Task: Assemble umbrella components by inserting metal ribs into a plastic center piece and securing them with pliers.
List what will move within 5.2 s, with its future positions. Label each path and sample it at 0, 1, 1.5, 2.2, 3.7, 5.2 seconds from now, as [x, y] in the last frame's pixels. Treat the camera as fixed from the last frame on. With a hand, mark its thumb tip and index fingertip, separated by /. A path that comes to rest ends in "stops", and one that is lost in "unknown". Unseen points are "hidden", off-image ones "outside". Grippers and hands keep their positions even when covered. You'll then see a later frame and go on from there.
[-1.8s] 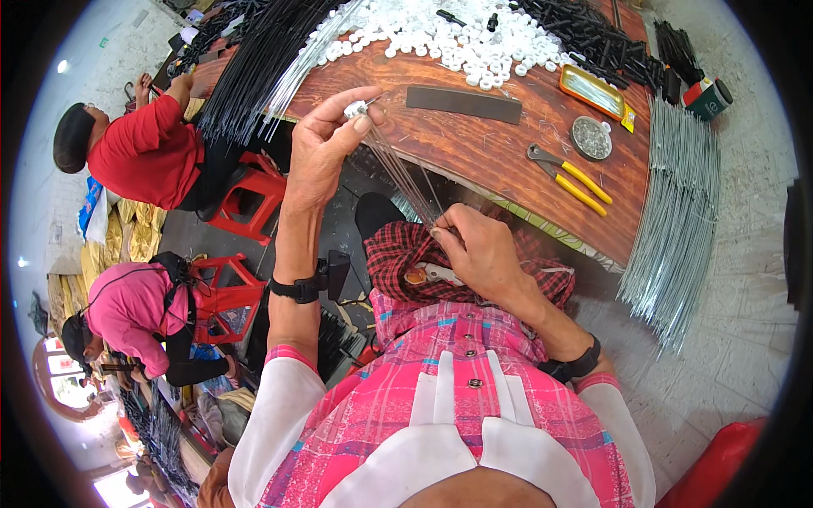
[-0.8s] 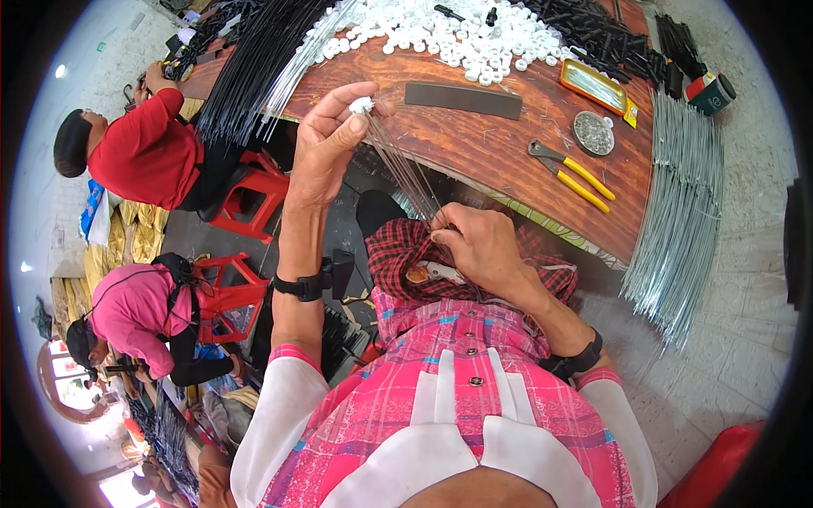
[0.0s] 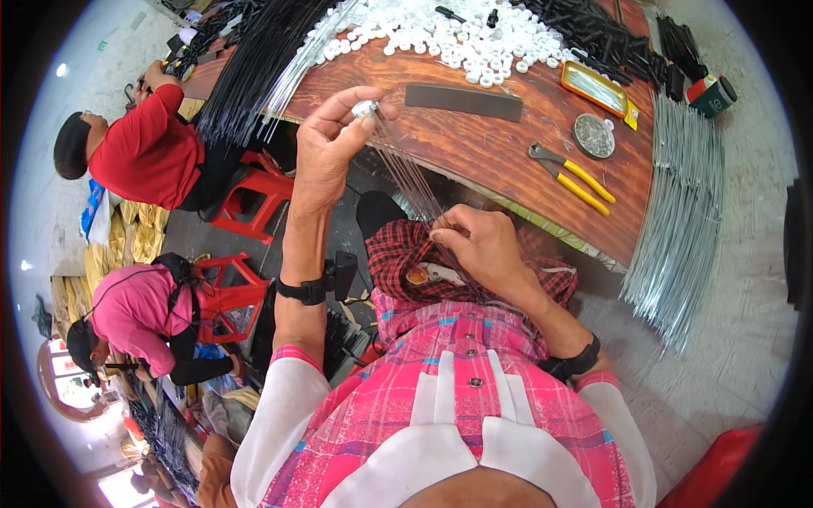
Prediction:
left hand: [372, 121]/[376, 92] [365, 121]/[373, 95] [359, 123]/[371, 94] [382, 117]/[385, 87] [375, 121]/[378, 94] [398, 120]/[400, 85]
right hand: [437, 233]/[444, 229] [445, 235]/[445, 231] [445, 231]/[446, 232] [443, 232]/[448, 228] [440, 240]/[449, 234] [446, 242]/[464, 238]

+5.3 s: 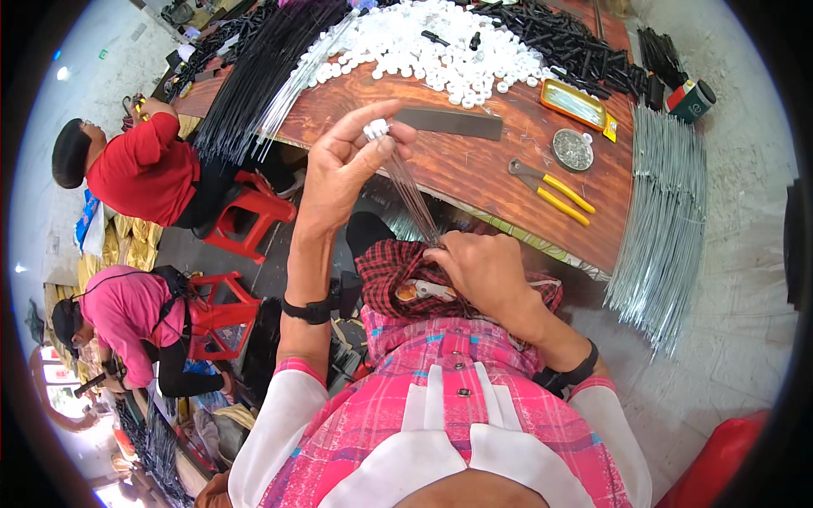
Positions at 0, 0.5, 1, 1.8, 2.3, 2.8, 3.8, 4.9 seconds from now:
left hand: [391, 142]/[393, 105] [393, 149]/[397, 116] [399, 151]/[400, 119] [383, 137]/[380, 107] [376, 137]/[374, 112] [357, 124]/[362, 101] [376, 137]/[373, 114] [379, 137]/[376, 113]
right hand: [431, 259]/[454, 255] [419, 183]/[447, 171] [429, 150]/[438, 159] [447, 258]/[452, 246] [449, 246]/[454, 237] [458, 239]/[454, 230] [453, 249]/[457, 244] [454, 245]/[457, 240]

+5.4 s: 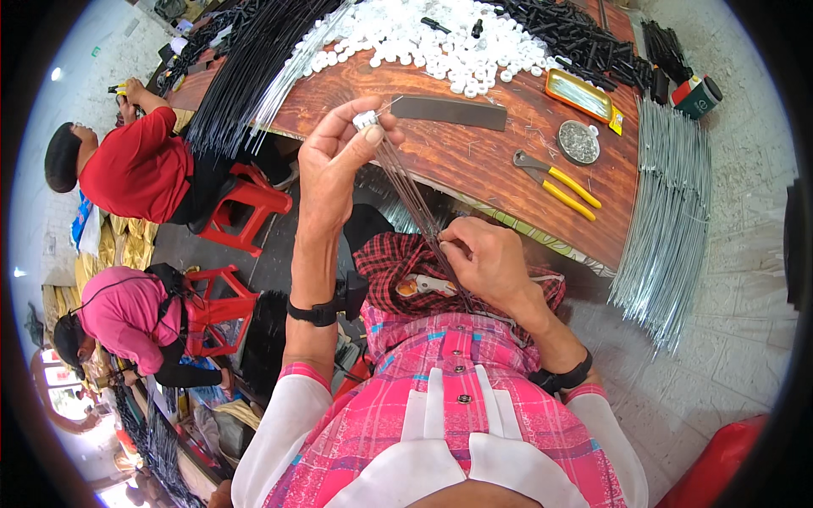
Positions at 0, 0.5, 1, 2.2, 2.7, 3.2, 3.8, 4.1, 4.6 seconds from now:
umbrella rib bundle with white plastic hub: [409, 193] [404, 197] [406, 194] [416, 188] [435, 200] [434, 202] [439, 201] [448, 204] [427, 203]
left hand: [378, 130]/[375, 102] [378, 139]/[375, 109] [382, 135]/[382, 110] [401, 125]/[406, 98] [421, 125]/[434, 90] [417, 130]/[438, 111] [429, 130]/[448, 98] [452, 129]/[457, 108] [399, 119]/[415, 83]
right hand: [450, 244]/[453, 240] [442, 254]/[447, 252] [441, 256]/[444, 251] [447, 254]/[454, 249] [469, 128]/[471, 117] [455, 128]/[454, 124] [460, 140]/[461, 137] [481, 141]/[486, 142] [561, 168]/[569, 162]

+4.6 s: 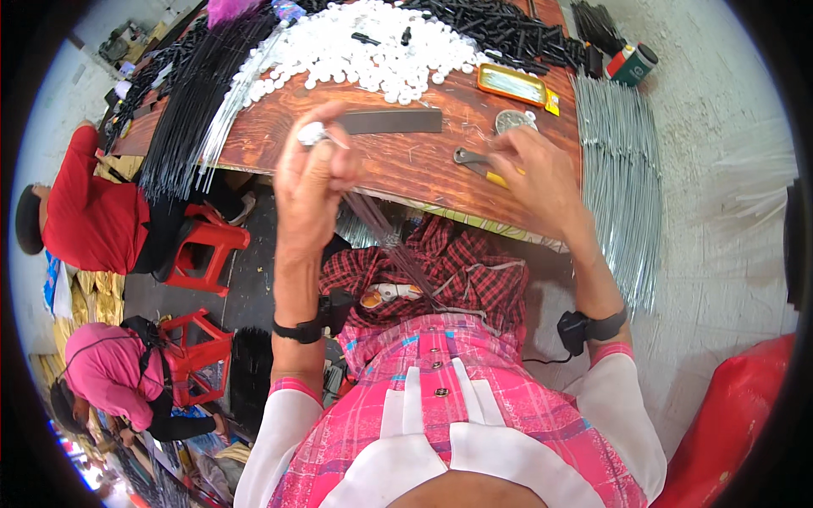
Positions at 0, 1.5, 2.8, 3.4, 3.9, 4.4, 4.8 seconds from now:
umbrella rib bundle with white plastic hub: [368, 216] [387, 226] [387, 225] [382, 221] [381, 221] [372, 223] [375, 224]
yellow-handled pliers: [493, 168] [460, 142] [454, 167] [436, 164] [435, 161] [408, 176] [422, 166]
left hand: [328, 140]/[341, 103] [368, 152]/[398, 121] [373, 154]/[404, 134] [358, 146]/[387, 130] [356, 151]/[384, 132] [338, 148]/[367, 131] [345, 150]/[370, 133]
right hand: [497, 158]/[504, 151] [495, 172]/[490, 138] [461, 201]/[475, 181] [446, 192]/[458, 177] [449, 188]/[463, 177] [417, 199]/[421, 198] [433, 192]/[451, 176]

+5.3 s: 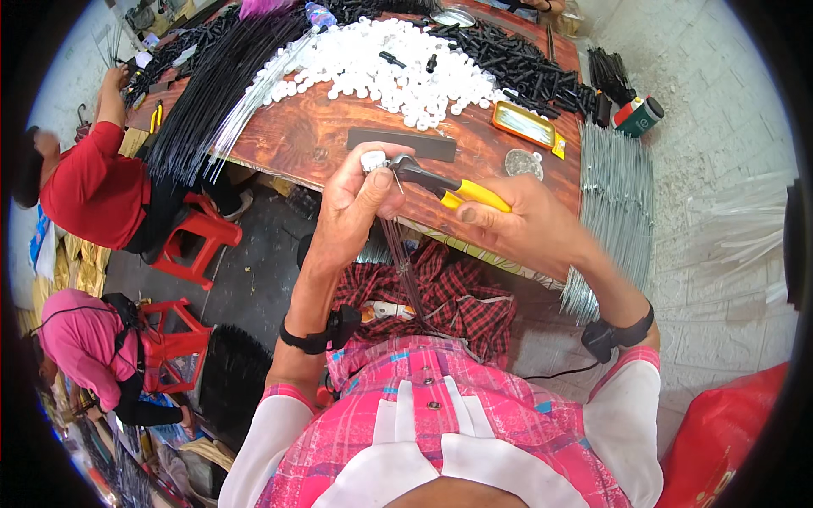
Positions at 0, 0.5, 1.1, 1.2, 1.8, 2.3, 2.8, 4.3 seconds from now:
umbrella rib bundle with white plastic hub: [395, 239] [397, 240] [396, 238] [397, 238] [397, 241] [400, 244] [399, 243] [394, 256]
yellow-handled pliers: [453, 190] [459, 186] [452, 185] [454, 188] [457, 196] [465, 203] [494, 170] [462, 182]
left hand: [386, 164]/[405, 153] [388, 169]/[405, 155] [385, 165]/[404, 151] [385, 165]/[406, 151] [376, 168]/[409, 154] [385, 173]/[413, 152] [384, 174]/[410, 137] [378, 194]/[422, 154]
right hand: [462, 212]/[471, 213] [469, 202]/[473, 220] [457, 204]/[474, 226] [462, 207]/[475, 217] [458, 220]/[470, 205] [470, 229]/[482, 212] [516, 193]/[511, 171] [475, 200]/[487, 181]

